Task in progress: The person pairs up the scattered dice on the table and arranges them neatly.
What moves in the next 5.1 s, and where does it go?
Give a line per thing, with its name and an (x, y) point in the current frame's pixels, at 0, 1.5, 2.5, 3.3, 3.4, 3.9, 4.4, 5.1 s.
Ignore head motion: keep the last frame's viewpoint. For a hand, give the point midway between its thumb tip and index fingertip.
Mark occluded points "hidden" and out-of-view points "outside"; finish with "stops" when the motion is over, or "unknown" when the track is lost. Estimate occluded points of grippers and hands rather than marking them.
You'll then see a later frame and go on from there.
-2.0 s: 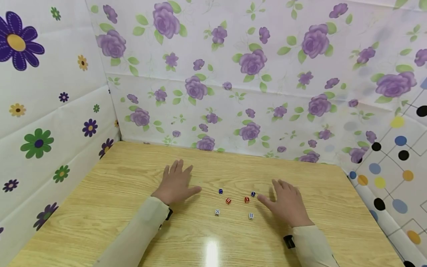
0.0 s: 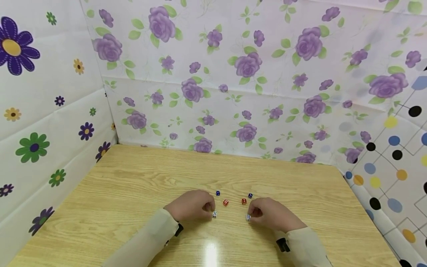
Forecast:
white die: (214, 214) (215, 214) (218, 218) (221, 222) (221, 223) (224, 228) stops
white die: (248, 217) (245, 218) (241, 222) (236, 227) (235, 227) (233, 229) stops
left hand: (210, 210) (212, 213) (214, 217) (216, 221) (216, 222) (219, 226) stops
right hand: (246, 217) (243, 218) (238, 221) (233, 226) (233, 226) (231, 228) stops

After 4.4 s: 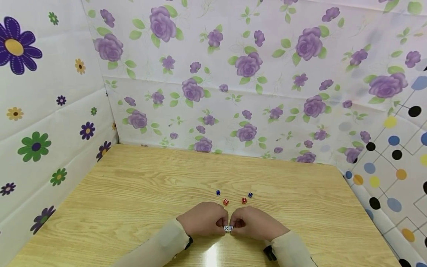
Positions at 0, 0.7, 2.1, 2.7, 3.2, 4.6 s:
red die: (225, 202) (225, 202) (225, 202) (225, 202) (224, 201) (221, 193)
left hand: (220, 227) (221, 227) (217, 197) (225, 197) (223, 201) (220, 193)
right hand: (228, 228) (229, 227) (243, 199) (242, 198) (240, 201) (240, 196)

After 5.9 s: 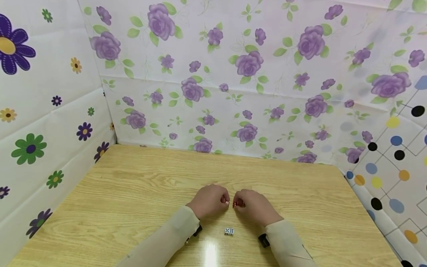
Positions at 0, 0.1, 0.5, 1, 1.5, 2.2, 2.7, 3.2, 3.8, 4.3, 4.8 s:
right hand: (232, 204) (232, 204) (233, 205) (232, 205) (231, 205) (231, 206) (231, 206) (232, 205) (243, 193) (246, 192) (247, 193)

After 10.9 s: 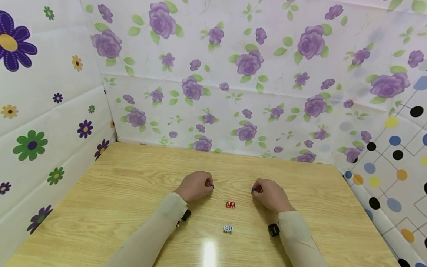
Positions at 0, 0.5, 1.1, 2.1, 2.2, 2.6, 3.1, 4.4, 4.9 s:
blue die: (212, 186) (214, 183) (215, 181) (229, 185) (228, 185) (228, 185) (229, 184) stops
blue die: (254, 191) (254, 188) (253, 186) (241, 186) (241, 186) (240, 186) (240, 186) (235, 184) (235, 184)
left hand: (210, 187) (210, 183) (213, 182) (225, 184) stops
right hand: (249, 191) (250, 188) (248, 187) (240, 186) (241, 186) (238, 186) (237, 186) (232, 183) (232, 183)

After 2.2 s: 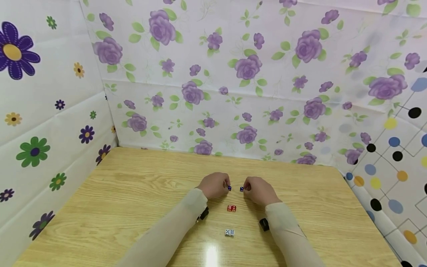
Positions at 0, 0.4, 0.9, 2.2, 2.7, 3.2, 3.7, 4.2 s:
left hand: (225, 187) (225, 187) (226, 187) (228, 185) (228, 186) (225, 183) (215, 182) (210, 178)
right hand: (241, 189) (239, 189) (238, 189) (233, 186) (233, 186) (238, 186) (248, 192) (252, 191)

